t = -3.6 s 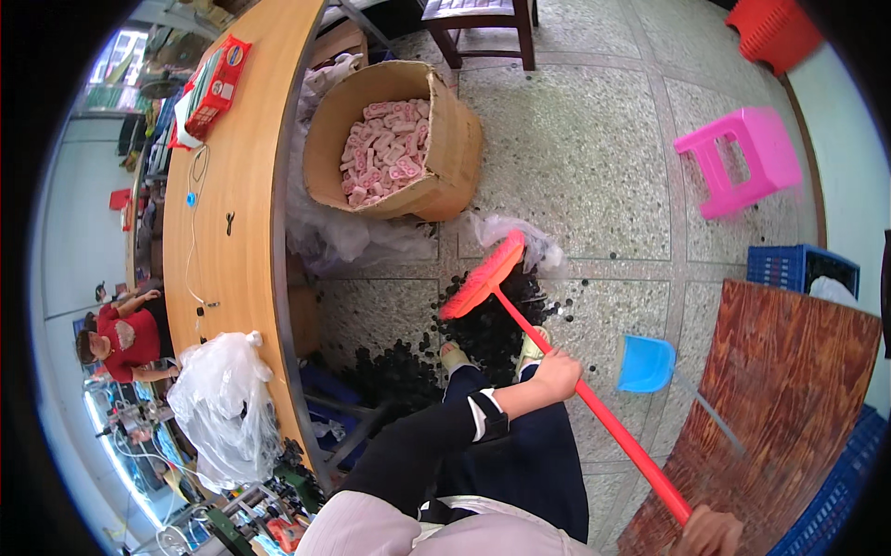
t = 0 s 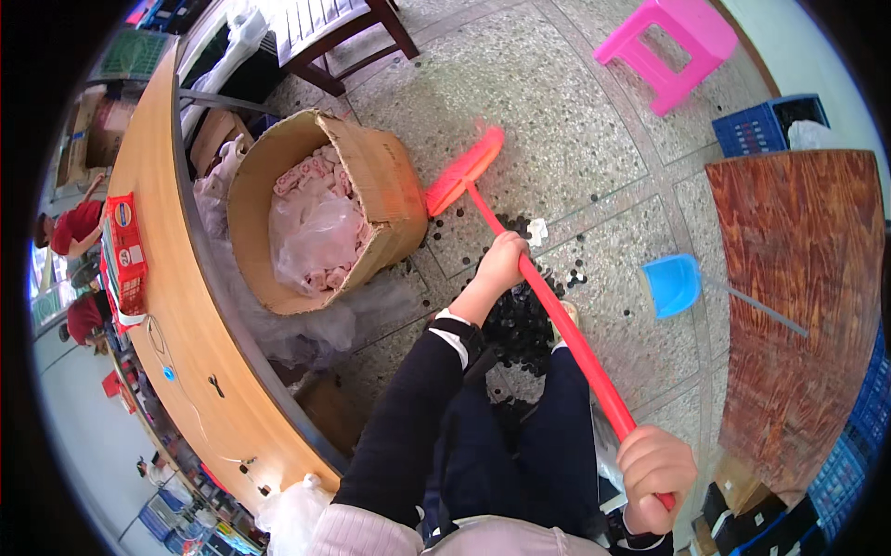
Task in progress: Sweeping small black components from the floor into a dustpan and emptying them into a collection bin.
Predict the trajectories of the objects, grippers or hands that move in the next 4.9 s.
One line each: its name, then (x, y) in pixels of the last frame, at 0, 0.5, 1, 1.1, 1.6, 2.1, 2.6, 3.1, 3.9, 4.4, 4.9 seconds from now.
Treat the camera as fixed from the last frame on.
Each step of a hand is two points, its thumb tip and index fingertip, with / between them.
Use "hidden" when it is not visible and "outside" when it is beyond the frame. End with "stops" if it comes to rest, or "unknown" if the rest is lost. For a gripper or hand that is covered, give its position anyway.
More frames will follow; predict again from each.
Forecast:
red broom: (529, 272) (566, 307) (578, 381) (582, 353) (636, 372) (718, 393) (746, 357) (711, 393) (773, 262) (668, 443) (629, 452)
left hand: (532, 264)/(527, 259) (595, 340)/(592, 336) (553, 358)/(553, 356) (574, 363)/(574, 360) (608, 342)/(615, 332) (646, 401)/(641, 396) (679, 359)/(680, 352) (680, 391)/(670, 382) (770, 389)/(770, 373) (698, 232)/(694, 220) (779, 342)/(787, 347)
right hand: (666, 486)/(667, 480) (741, 540)/(731, 542) (681, 554)/(677, 549) outside (674, 538)/(662, 542) (763, 539)/(749, 544) (763, 490)/(759, 495) (800, 501)/(789, 504) (845, 365)/(832, 377) (660, 451)/(659, 447) (605, 483)/(606, 469)

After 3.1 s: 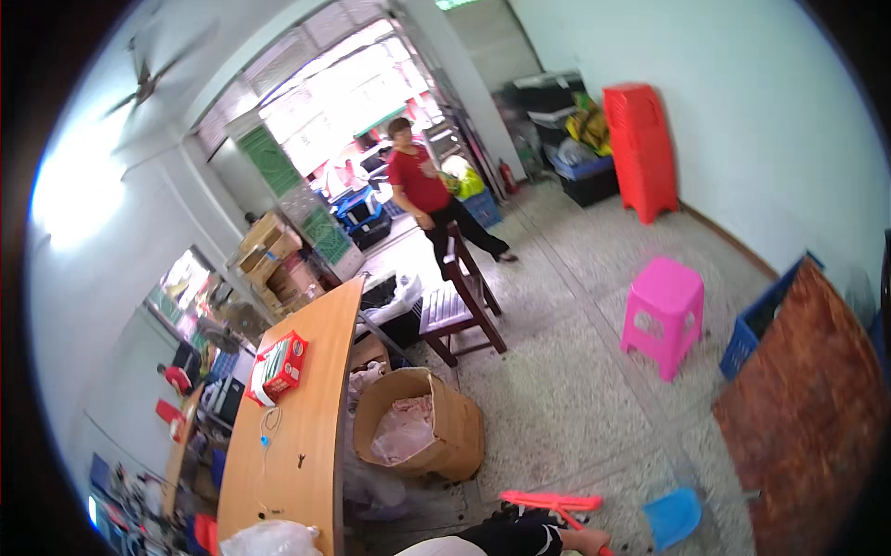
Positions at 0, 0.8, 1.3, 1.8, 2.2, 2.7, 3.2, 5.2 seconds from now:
red broom: (571, 518) (584, 422) outside outside outside outside (443, 533) (416, 521)
blue dustpan with grey handle: (674, 517) (674, 517) (674, 517) (674, 517) (678, 507) (662, 507) (612, 498) (582, 513)
left hand: outside/(596, 554) (648, 523)/(659, 516) (599, 438)/(601, 433) (723, 506)/(739, 507) (737, 464)/(738, 458) (659, 461)/(657, 458) (606, 413)/(606, 413) (602, 487)/(603, 486)
right hand: outside (625, 446)/(617, 460) outside outside outside outside (423, 518)/(435, 528) (408, 515)/(408, 514)

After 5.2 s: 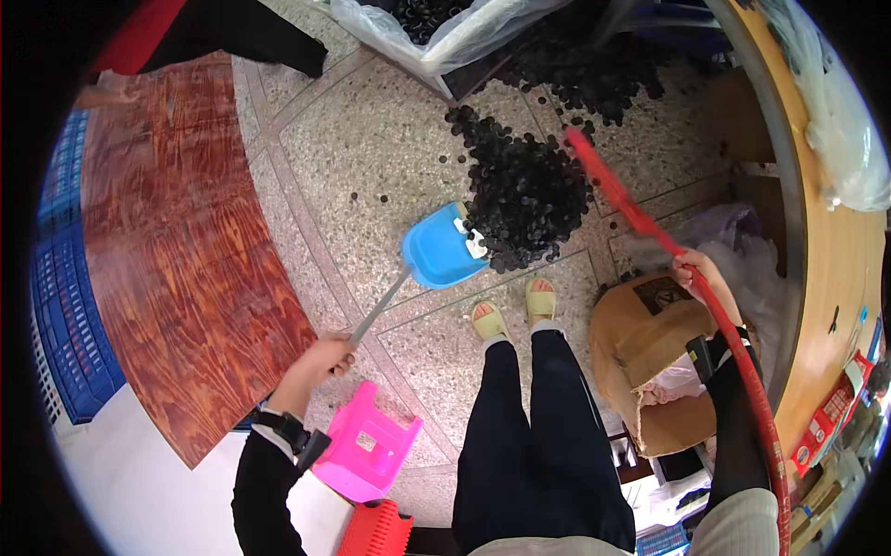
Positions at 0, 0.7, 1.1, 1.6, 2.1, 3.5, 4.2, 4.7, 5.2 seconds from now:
red broom: (668, 246) (666, 210) (664, 211) (606, 259) (529, 310) (528, 232) (530, 329) (622, 402) (587, 455)
blue dustpan with grey handle: (439, 249) (457, 231) (454, 245) (451, 246) (440, 252) (429, 256) (438, 261) (436, 271) (438, 258)
left hand: (356, 349)/(355, 348) (384, 332)/(383, 330) (380, 356)/(379, 354) (379, 346)/(382, 341) (372, 343)/(370, 342) (379, 330)/(380, 336) (392, 323)/(388, 326) (374, 387)/(372, 386) (316, 401)/(318, 395)
right hand: (681, 258)/(682, 258) (665, 219)/(673, 223) (659, 221)/(672, 223) (601, 267)/(607, 265) (518, 316)/(523, 313) (527, 250)/(524, 240) (523, 341)/(521, 330) (628, 432)/(623, 420) (584, 469)/(583, 471)

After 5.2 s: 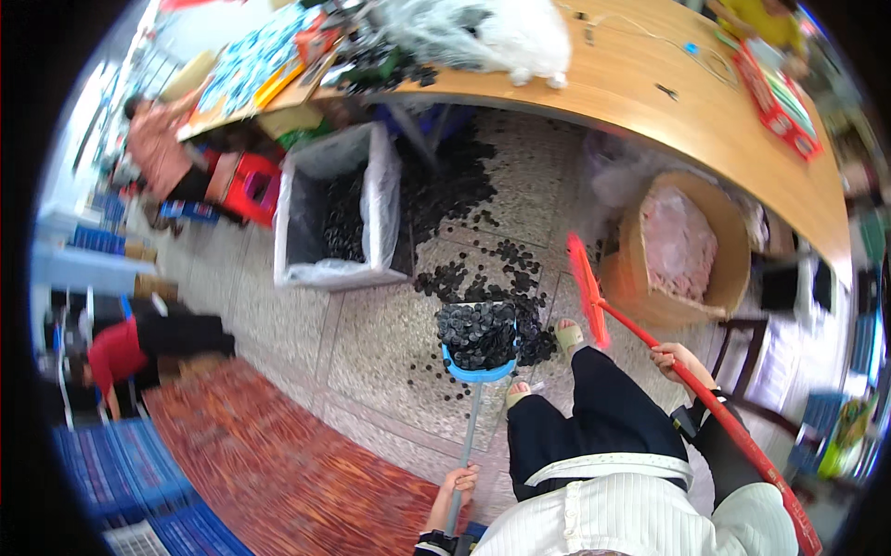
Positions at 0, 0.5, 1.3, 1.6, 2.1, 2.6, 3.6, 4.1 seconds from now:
red broom: (647, 339) (667, 443) (648, 532) (643, 541) (661, 535) (702, 532) (793, 430) (828, 412)
blue dustpan with grey handle: (479, 353) (506, 359) (682, 407) (717, 438) (751, 465) (779, 461) (860, 341) (846, 283)
left hand: (469, 472)/(468, 466) (440, 437)/(444, 435) (629, 419)/(629, 414) (696, 417)/(694, 415) (750, 435)/(749, 433) (778, 442)/(779, 439) (855, 345)/(854, 344) (845, 288)/(845, 287)
right hand: (658, 348)/(660, 350) (667, 448)/(670, 453) (644, 538)/(643, 539) (636, 549)/(634, 548) (655, 543)/(654, 541) (696, 542)/(695, 544) (784, 471)/(782, 474) (829, 421)/(829, 422)

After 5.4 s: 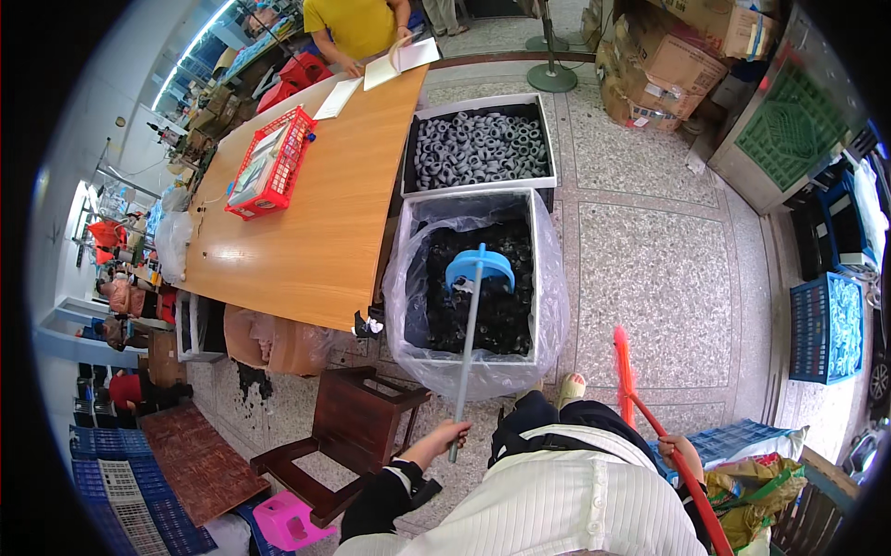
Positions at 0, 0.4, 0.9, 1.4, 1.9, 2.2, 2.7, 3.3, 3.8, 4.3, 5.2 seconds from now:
red broom: (657, 427) (653, 435) (646, 421) (621, 354) (577, 405) (548, 435) (507, 471) (427, 521) (367, 536) (351, 508) (275, 466)
blue dustpan with grey handle: (480, 271) (455, 242) (423, 268) (457, 298) (368, 468) outside outside outside (271, 542) (237, 519) (195, 456)
left hand: (470, 421)/(464, 428) (475, 425)/(470, 434) (466, 414)/(462, 423) (429, 455)/(428, 475) outside outside outside outside outside (232, 550)/(231, 543) (190, 483)/(188, 485)
right hand: (664, 438)/(666, 439) (662, 445)/(668, 448) (665, 438)/(662, 439) (666, 402)/(672, 411) (621, 401)/(629, 405) (583, 440)/(595, 445) (516, 466)/(518, 470) (427, 520)/(431, 523) (368, 535)/(370, 538) (325, 500)/(331, 501) (273, 465)/(275, 465)

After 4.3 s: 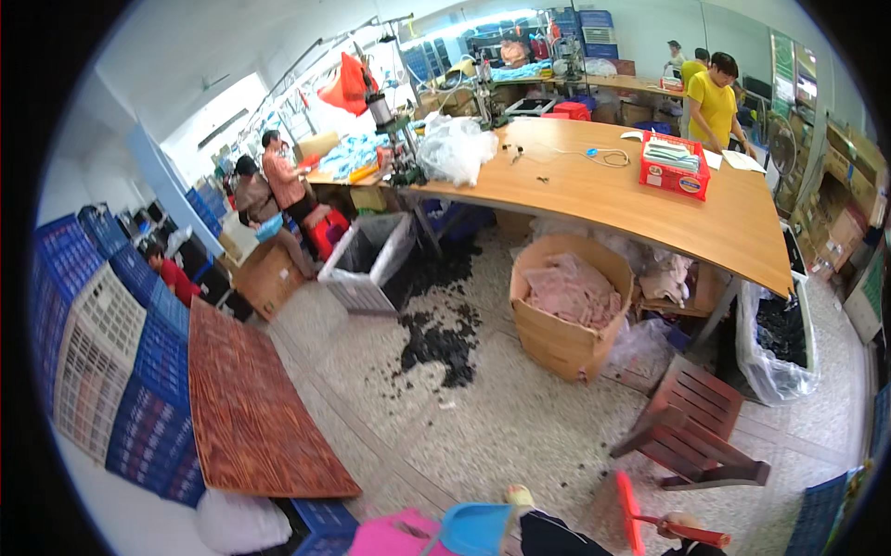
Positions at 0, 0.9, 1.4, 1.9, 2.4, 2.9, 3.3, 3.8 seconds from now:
red broom: (657, 521) (504, 460) (428, 349) (397, 308) (322, 321) (379, 312) (421, 306) (376, 356)
blue dustpan with grey handle: (475, 530) (341, 378) (323, 363) (308, 385) (312, 393) (331, 395) (353, 395) (400, 427)
left hand: outside (284, 409)/(280, 412) (276, 385)/(274, 388) (290, 412)/(286, 415) (291, 430)/(288, 429) (318, 428)/(317, 428) (356, 428)/(356, 428) (437, 437)/(437, 433)
right hand: (594, 519)/(595, 522) (501, 457)/(504, 458) (428, 352)/(428, 352) (396, 309)/(400, 311) (319, 322)/(323, 327) (379, 312)/(382, 318) (426, 296)/(426, 304) (380, 345)/(380, 358)

